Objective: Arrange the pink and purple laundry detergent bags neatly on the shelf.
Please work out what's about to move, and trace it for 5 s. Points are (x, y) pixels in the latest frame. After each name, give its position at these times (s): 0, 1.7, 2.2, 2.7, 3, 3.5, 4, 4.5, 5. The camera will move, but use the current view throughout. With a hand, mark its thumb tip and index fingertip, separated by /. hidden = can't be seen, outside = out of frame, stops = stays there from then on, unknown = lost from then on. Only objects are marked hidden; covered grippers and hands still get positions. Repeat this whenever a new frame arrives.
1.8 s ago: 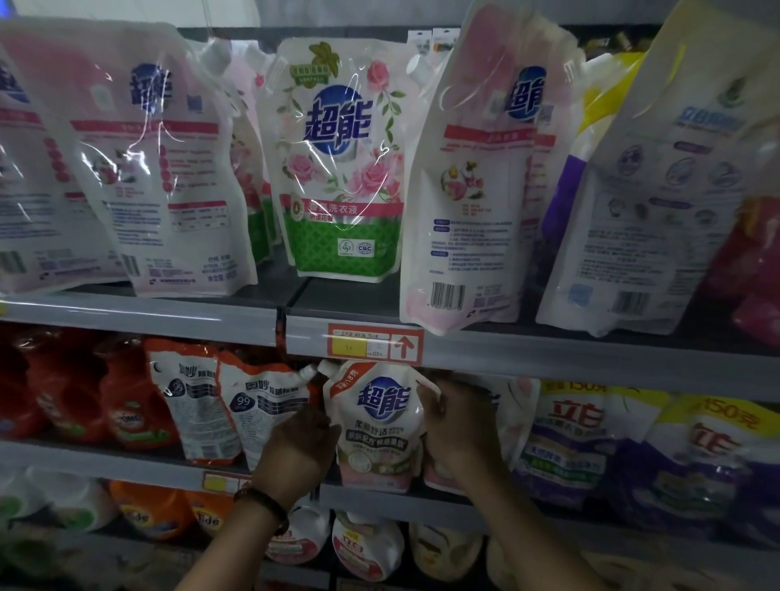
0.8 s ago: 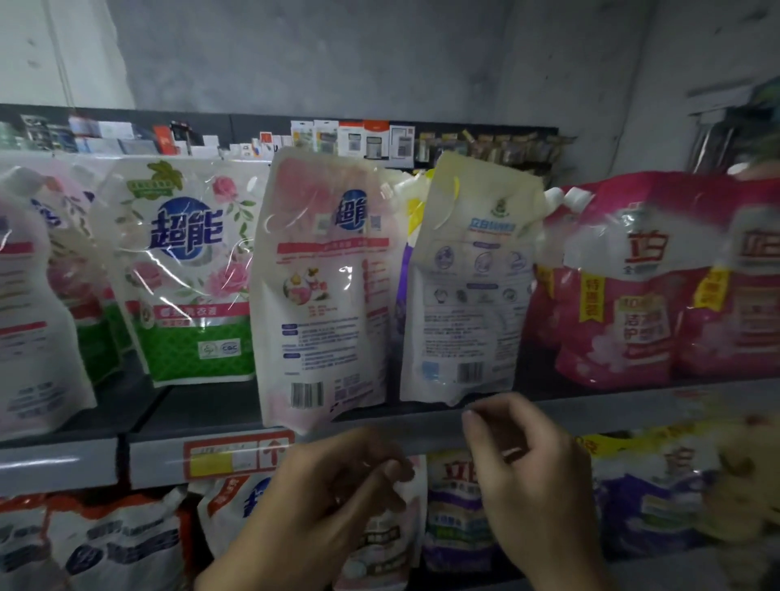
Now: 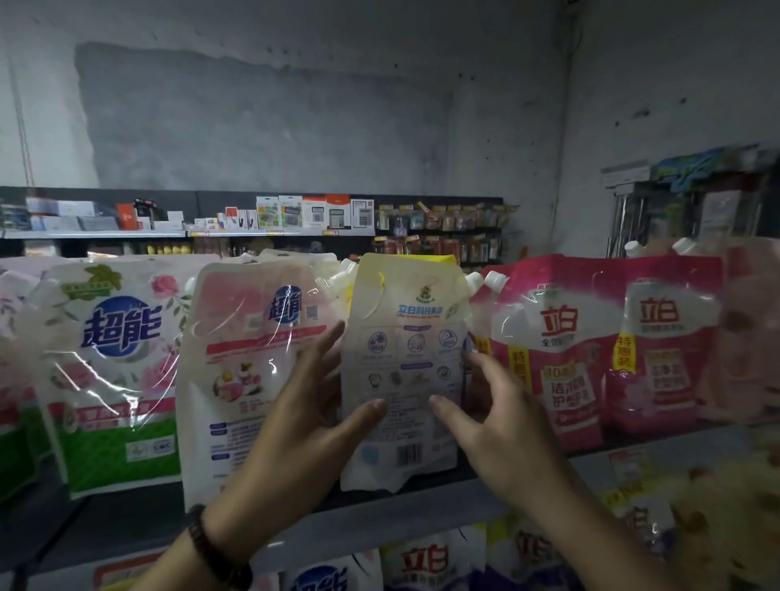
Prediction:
purple and yellow detergent pouch: (406, 372) (432, 375) (453, 383) (471, 380) (452, 373) (427, 369) (428, 365) (441, 366) (442, 368)
left hand: (380, 409)/(351, 324) (418, 366)/(441, 374) (385, 370)/(407, 359) (394, 386)/(417, 375) (383, 387)/(401, 377) (376, 382)/(378, 372) (420, 423)/(384, 385) (431, 429)/(404, 381) (426, 420)/(404, 381)

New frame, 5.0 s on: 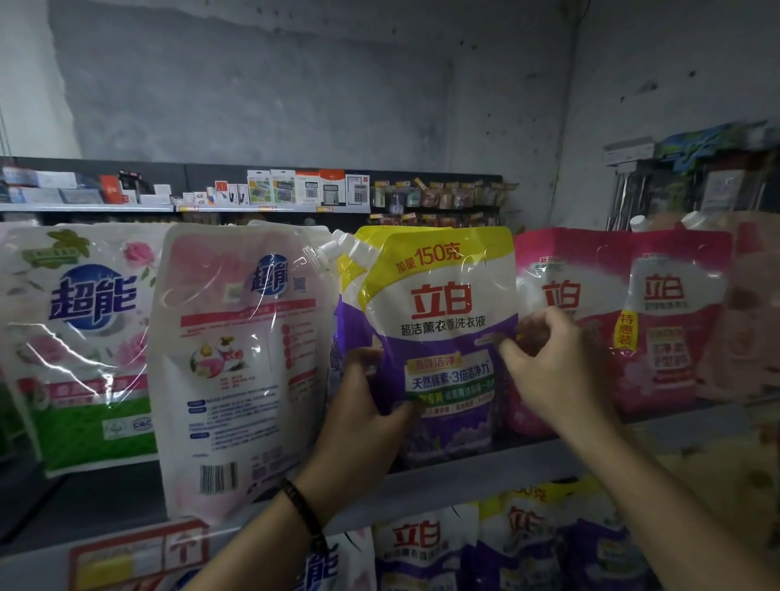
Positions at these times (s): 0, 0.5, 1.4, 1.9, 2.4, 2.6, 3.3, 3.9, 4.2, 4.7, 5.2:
pink and green rose-print detergent pouch: (240, 366) (240, 366) (240, 366) (240, 360) (226, 356) (217, 355) (212, 358) (266, 366) (287, 362) (299, 346) (287, 347)
left hand: (421, 398)/(399, 357) (390, 385)/(381, 352) (182, 358)/(133, 360) (194, 358)/(208, 375) (154, 349)/(157, 413) (148, 361)/(169, 401) (196, 392)/(211, 397) (170, 379)/(157, 362) (167, 383)/(193, 364) (185, 378)/(205, 382) (172, 378)/(183, 387)
right hand: (501, 338)/(516, 335) (419, 346)/(428, 358) (245, 383)/(267, 354) (215, 398)/(246, 350) (182, 390)/(225, 331) (151, 390)/(205, 331) (155, 361)/(153, 372) (259, 314)/(241, 341) (297, 305)/(282, 324) (317, 292)/(304, 304) (318, 304)/(318, 339)

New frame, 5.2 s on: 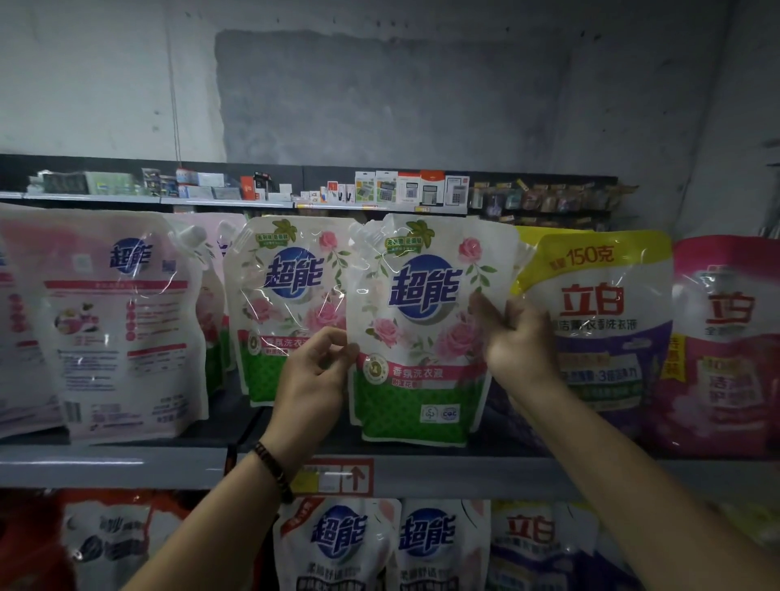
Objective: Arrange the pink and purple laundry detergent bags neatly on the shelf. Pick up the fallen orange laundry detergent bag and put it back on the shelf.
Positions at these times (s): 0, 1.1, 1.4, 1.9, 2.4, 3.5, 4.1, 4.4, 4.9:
pink and green rose-print detergent pouch: (424, 331) (443, 335) (444, 334) (450, 326) (450, 326) hidden hidden hidden hidden
left hand: (354, 342)/(364, 351) (414, 421)/(396, 378) (408, 413)/(398, 373) (331, 408)/(322, 398) (215, 537)/(215, 536) outside outside outside outside
right hand: (476, 294)/(476, 324) (493, 391)/(493, 392) (500, 403)/(502, 399) (421, 439)/(415, 433) (298, 525)/(286, 525) outside outside outside outside

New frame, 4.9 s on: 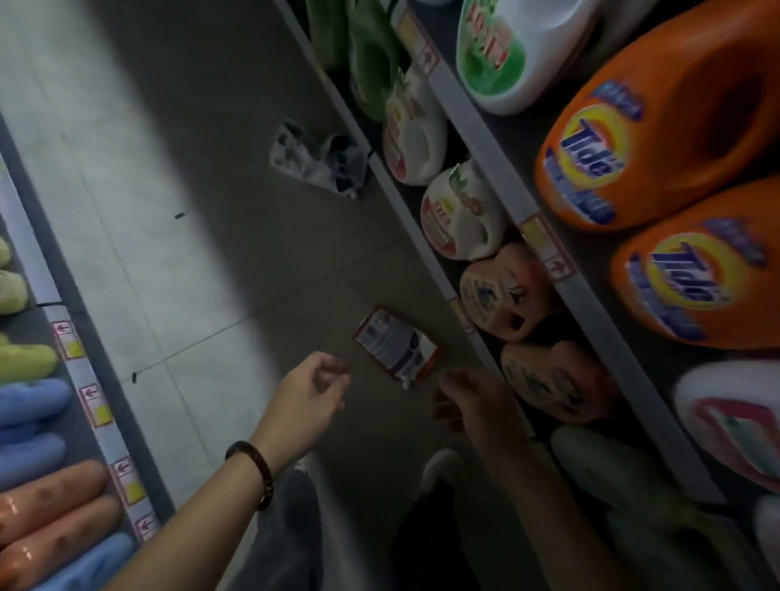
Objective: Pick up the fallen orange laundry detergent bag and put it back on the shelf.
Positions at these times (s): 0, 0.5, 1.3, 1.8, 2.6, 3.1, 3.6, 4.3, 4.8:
orange OMO detergent pouch: (396, 346) (396, 346) (393, 344) (384, 354) (408, 400) (394, 413) hidden hidden hidden
left hand: (345, 374)/(349, 370) (351, 350)/(352, 345) (357, 365)/(358, 360) (365, 379)/(365, 374) (366, 450)/(368, 387) (324, 427)/(342, 391) unknown
right hand: (440, 376)/(434, 390) (423, 358)/(421, 364) (422, 353)/(429, 351) (406, 365)/(404, 375) (426, 416)/(414, 419) (470, 443)/(449, 432) unknown

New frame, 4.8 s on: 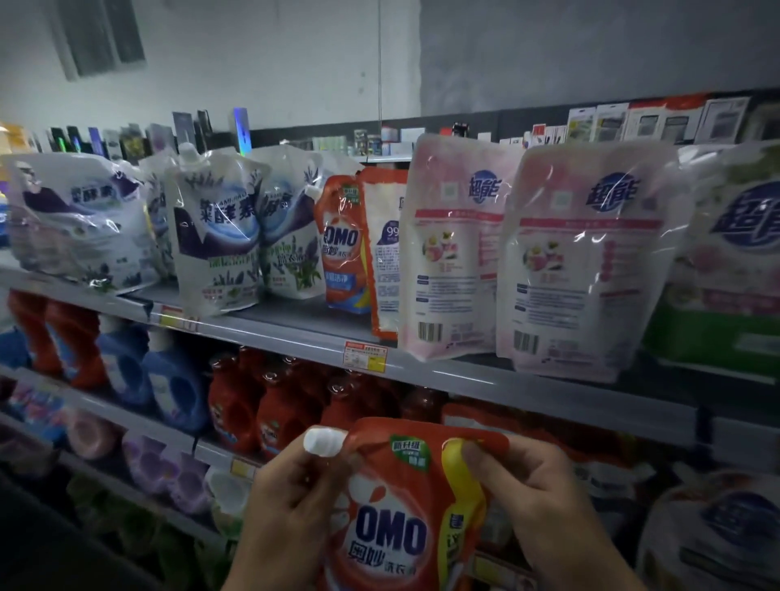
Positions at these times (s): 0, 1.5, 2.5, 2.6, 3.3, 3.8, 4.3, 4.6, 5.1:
orange OMO detergent pouch: (402, 518) (278, 230) (313, 245) (315, 247) (350, 244) stops
left hand: (360, 454)/(366, 460) (254, 191)/(256, 194) (300, 202)/(303, 211) (298, 212)/(296, 212) (311, 248)/(283, 222) (349, 290)/(352, 265) (420, 323)/(433, 295) (534, 344)/(539, 301) (718, 446)/(726, 397)
right hand: (466, 450)/(446, 451) (273, 360)/(296, 286) (294, 356)/(308, 298) (292, 357)/(308, 302) (334, 322)/(341, 299) (389, 328)/(398, 311) (464, 335)/(477, 318) (561, 358)/(568, 337) (771, 475)/(778, 448)

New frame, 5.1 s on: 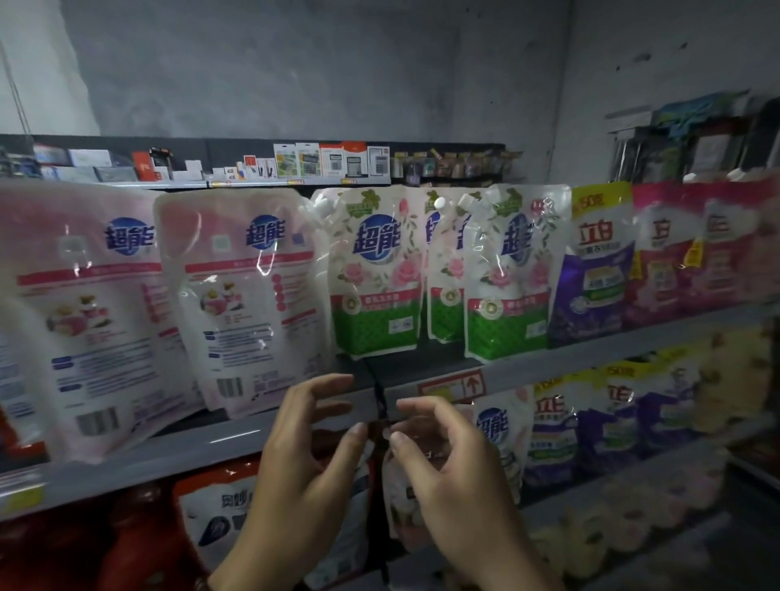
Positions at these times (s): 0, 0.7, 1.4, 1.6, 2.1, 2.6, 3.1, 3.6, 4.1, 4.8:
pink and green rose-print detergent pouch: (250, 299) (250, 299) (250, 299) (254, 299) (263, 302) (273, 300) (291, 290) (341, 291) (357, 296) (369, 298)
left hand: (362, 423)/(357, 384) (296, 407)/(287, 375) (248, 357)/(181, 311) (247, 346)/(199, 311) (230, 327)/(229, 307) (236, 311)/(240, 299) (267, 289)/(268, 279) (344, 299)/(339, 288) (383, 317)/(350, 280) (319, 322)/(340, 320)
right hand: (395, 427)/(395, 405) (374, 396)/(373, 376) (304, 347)/(319, 306) (294, 354)/(302, 317) (290, 358)/(298, 323) (293, 346)/(306, 303) (312, 343)/(315, 299) (312, 381)/(329, 296) (343, 364)/(360, 292) (377, 348)/(362, 314)

